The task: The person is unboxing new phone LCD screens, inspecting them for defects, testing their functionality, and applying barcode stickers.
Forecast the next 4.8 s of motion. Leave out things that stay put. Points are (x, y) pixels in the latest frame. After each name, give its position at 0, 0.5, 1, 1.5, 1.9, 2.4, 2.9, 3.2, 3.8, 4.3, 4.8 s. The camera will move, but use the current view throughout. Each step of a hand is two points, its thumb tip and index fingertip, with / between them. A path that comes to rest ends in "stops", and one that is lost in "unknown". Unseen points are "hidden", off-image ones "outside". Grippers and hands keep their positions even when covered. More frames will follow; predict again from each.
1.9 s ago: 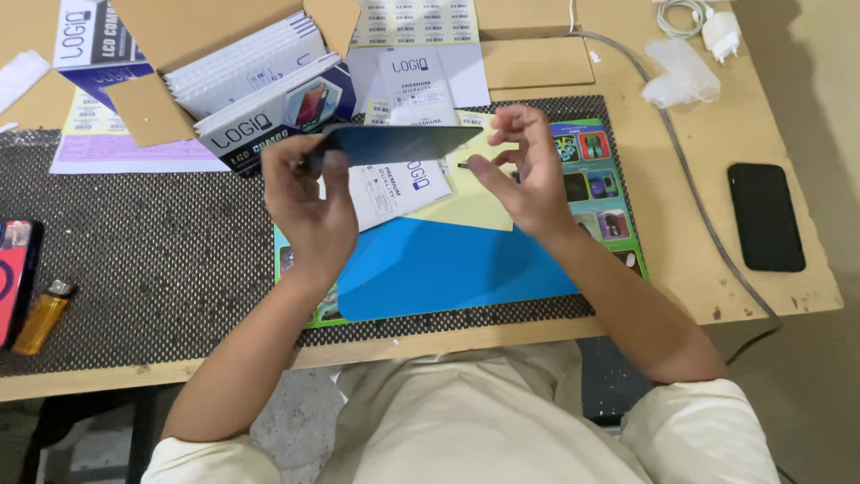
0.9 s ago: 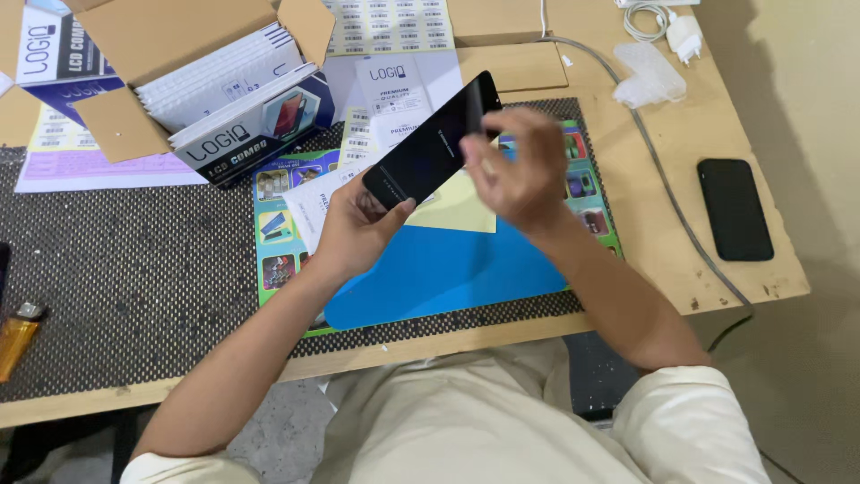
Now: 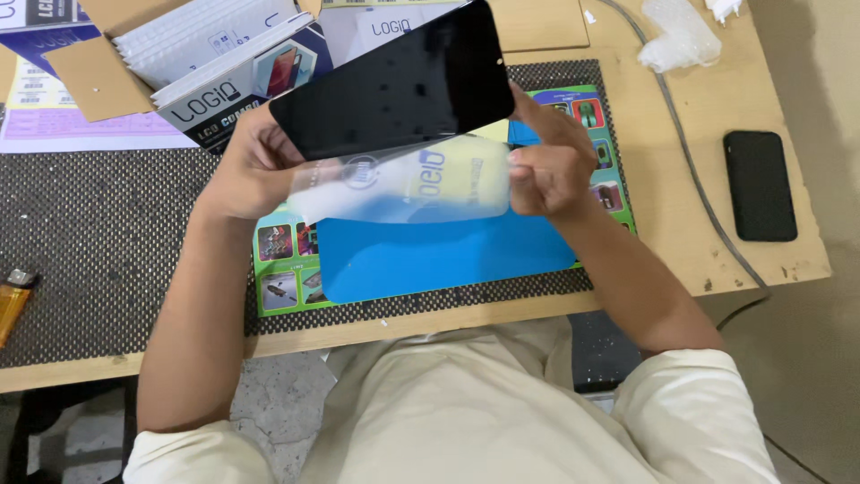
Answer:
phone LCD screen with orange flex cable: (392, 87) (362, 78) (415, 147) (416, 146) (416, 119) (400, 76) (429, 85) (433, 91) (435, 92) (467, 146) (438, 144)
clear protective film with logo: (400, 181) (371, 175) (424, 136) (412, 134) (420, 120) (400, 76) (429, 85) (433, 91) (435, 92) hidden hidden
left hand: (340, 176)/(343, 130) (314, 165)/(308, 134) (369, 172)/(390, 145) (339, 111)/(375, 127) (333, 105)/(320, 151) (318, 97)/(358, 93) (364, 123)/(408, 120) (370, 133)/(405, 129) (355, 125)/(383, 117) (411, 161)/(442, 184) (405, 168)/(425, 139)
right hand: (517, 167)/(519, 155) (479, 163)/(479, 151) (510, 81)/(491, 59) (518, 105)/(512, 121) (520, 97)/(512, 106) (563, 41)/(554, 53) (417, 195)/(391, 160) (435, 152)/(411, 122) (539, 68)/(552, 7) (519, 123)/(522, 88) (531, 78)/(474, 103)

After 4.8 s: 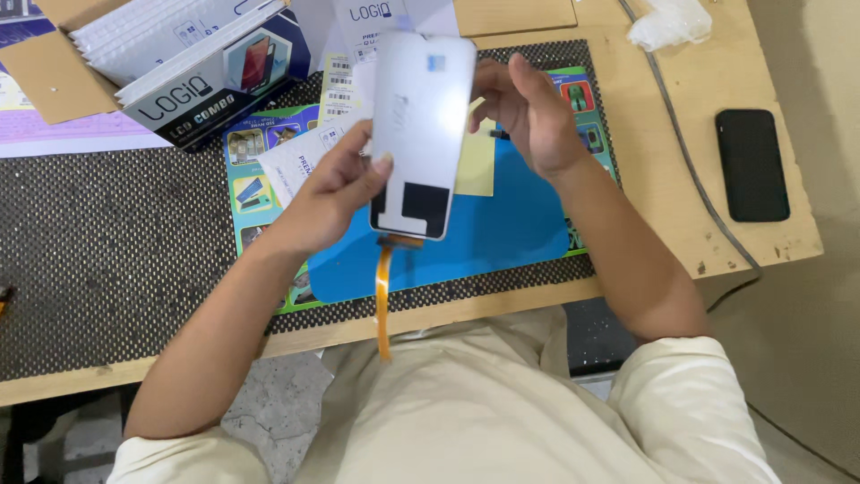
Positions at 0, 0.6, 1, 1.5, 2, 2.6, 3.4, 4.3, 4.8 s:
phone LCD screen with orange flex cable: (421, 136) (324, 78) (324, 78) (333, 72) (340, 73) (363, 93) (389, 136) (399, 189) (402, 188)
black and clear pen: (497, 133) (497, 133) (497, 133) (497, 133) (497, 133) (497, 133) (497, 133) (478, 126) (469, 159)
small white barcode sticker: hidden hidden hidden (414, 120) (411, 123) (431, 108) (400, 162) (407, 196) (411, 195)
left hand: (387, 162)/(407, 131) (359, 129)/(309, 73) (355, 129)/(304, 69) (363, 133)/(315, 72) (372, 139)/(328, 77) (388, 151)/(347, 88) (395, 153)/(382, 128) (371, 171)/(343, 122) (399, 210)/(388, 161)
right hand: (515, 62)/(458, 90) (423, 146)/(427, 124) (423, 144)/(421, 129) (416, 139)/(422, 130) (411, 134)/(418, 137) (446, 108)/(453, 105) (411, 153)/(409, 130) (490, 166)/(497, 130) (424, 182)/(423, 177)

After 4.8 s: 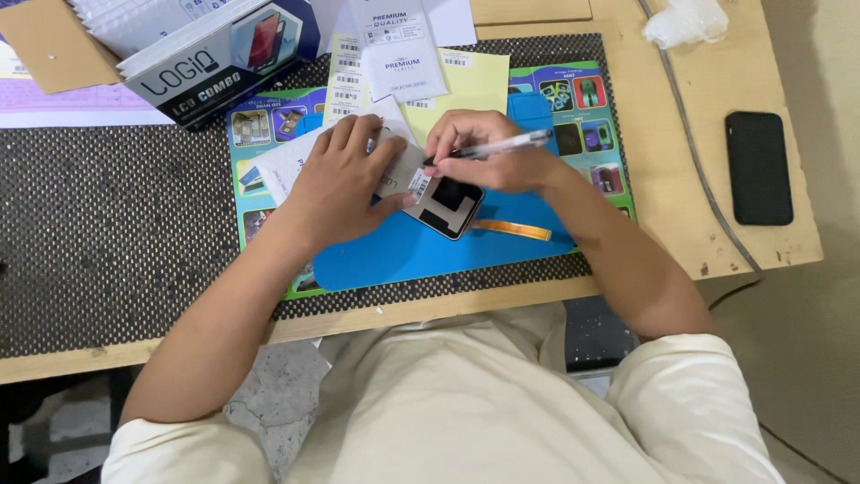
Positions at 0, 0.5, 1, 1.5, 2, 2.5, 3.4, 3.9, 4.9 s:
phone LCD screen with orange flex cable: (410, 177) (403, 179) (403, 180) (403, 178) (404, 178) (409, 175) (426, 181) (430, 83) (420, 35)
black and clear pen: (489, 148) (483, 135) (477, 134) (480, 134) (479, 135) (490, 113) hidden hidden hidden
small white barcode sticker: (419, 184) (418, 183) (418, 183) (418, 182) (418, 183) (419, 183) (435, 192) (431, 117) (421, 55)
left hand: (406, 200)/(397, 149) (405, 201)/(396, 149) (407, 200)/(394, 148) (407, 201)/(396, 148) (405, 201)/(396, 149) (408, 204)/(391, 132) (425, 205)/(417, 112) (435, 170)/(434, 172) (422, 167)/(448, 179)
right hand: (434, 172)/(434, 167) (425, 155)/(445, 162) (426, 152)/(446, 160) (429, 150)/(447, 159) (430, 149)/(448, 159) (452, 132)/(470, 140) (446, 170)/(415, 103) (477, 108)/(493, 37) (459, 140)/(447, 131)

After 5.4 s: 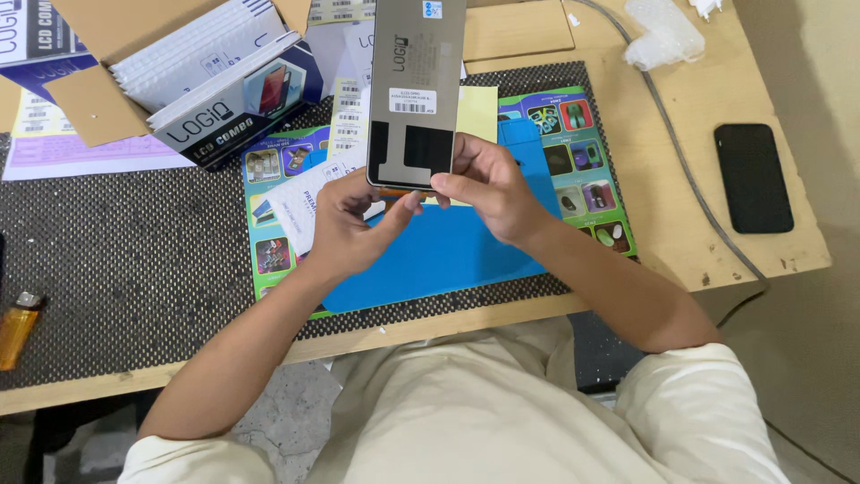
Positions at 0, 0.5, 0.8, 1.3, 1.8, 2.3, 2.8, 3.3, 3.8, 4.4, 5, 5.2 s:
phone LCD screen with orange flex cable: (417, 86) (482, 42) (496, 40) (423, 79) (396, 97) (382, 188) (441, 192) (492, 114) (505, 85) (385, 134) hidden hidden
white LOGIQ packaging sleeve: (309, 202) (309, 202) (309, 202) (309, 202) (309, 202) (309, 202) (309, 202) (357, 177) (377, 176) (375, 160) (195, 45) (200, 53)
white LOGIQ packaging sleeve: (357, 54) (357, 54) (357, 54) (357, 54) (357, 54) (357, 54) (357, 54) (357, 54) (357, 54) (357, 54) (357, 54) (373, 88)
small white barcode sticker: (413, 101) (482, 31) (457, 52) (423, 81) (397, 115) (378, 185) (442, 196) (487, 123) (491, 96) hidden hidden hidden
left hand: (416, 199)/(422, 186) (415, 196)/(426, 172) (430, 216)/(426, 185) (418, 220)/(415, 208) (422, 197)/(425, 184) (395, 217)/(397, 218) (454, 278)/(444, 270) (420, 203)/(380, 119) (427, 201)/(381, 122) (409, 189)/(358, 98) (161, 86)/(168, 20) (217, 66)/(208, 45)
right hand: (439, 181)/(434, 173) (482, 127)/(490, 120) (503, 98)/(506, 89) (442, 148)/(447, 144) (434, 177)/(430, 172) (428, 186)/(400, 220) (443, 146)/(438, 102) (511, 73)/(537, 41) (545, 62)/(591, 41) (425, 156)/(424, 128) (415, 147)/(414, 109) (422, 130)/(427, 112)

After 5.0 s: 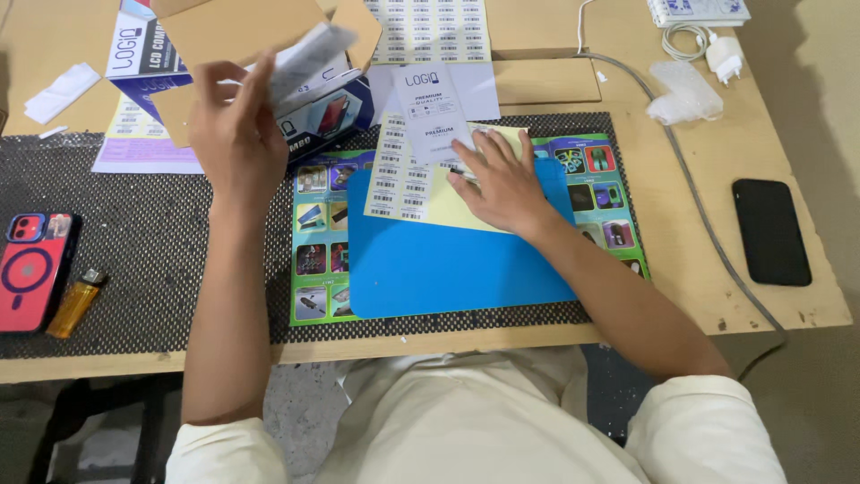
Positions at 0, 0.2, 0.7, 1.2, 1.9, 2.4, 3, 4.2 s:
phone LCD screen with orange flex cable: hidden hidden hidden hidden hidden (537, 141) (432, 116) (461, 126)
white LOGIQ packaging sleeve: (433, 113) (434, 120) (443, 124) (416, 126) (403, 183) (407, 197) (398, 201) (398, 201)
left hand: (250, 107)/(269, 56) (296, 95)/(290, 78) (310, 101)/(263, 79) (386, 169)/(350, 98) (414, 182)/(445, 154) (458, 229)/(436, 154) (404, 169)/(419, 153) (439, 214)/(446, 221)
right hand: (452, 177)/(454, 144) (459, 163)/(464, 148) (470, 156)/(492, 136) (459, 188)/(466, 179) (459, 202)/(446, 202) (617, 100)/(606, 88) (456, 199)/(451, 177) (477, 197)/(471, 175)

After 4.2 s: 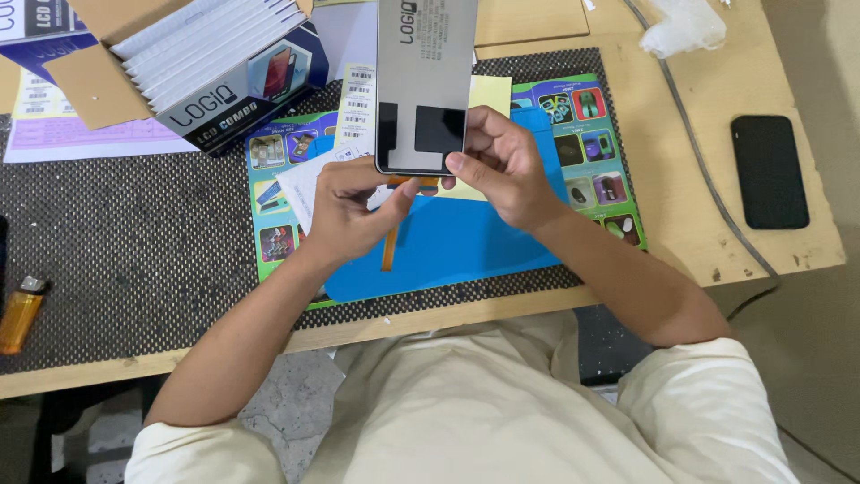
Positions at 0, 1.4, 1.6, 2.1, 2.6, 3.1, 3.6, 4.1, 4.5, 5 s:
phone LCD screen with orange flex cable: (425, 74) (433, 71) (481, 43) (497, 45) (445, 72) (399, 87) (393, 152) (358, 97) (424, 85) (411, 68)
left hand: (408, 182)/(418, 190) (420, 188)/(435, 176) (436, 191)/(455, 180) (450, 233)/(458, 222) (429, 222)/(430, 211) (422, 174)/(435, 174) (392, 168)/(387, 161) (269, 99)/(278, 110) (391, 147)/(386, 107) (384, 144)/(375, 133)
right hand: (450, 159)/(442, 133) (457, 156)/(452, 131) (499, 105)/(497, 80) (527, 73)/(517, 43) (472, 122)/(464, 99) (448, 155)/(430, 141) (438, 177)/(431, 182) (444, 147)/(443, 135) (510, 57)/(513, 50) (474, 103)/(489, 71)

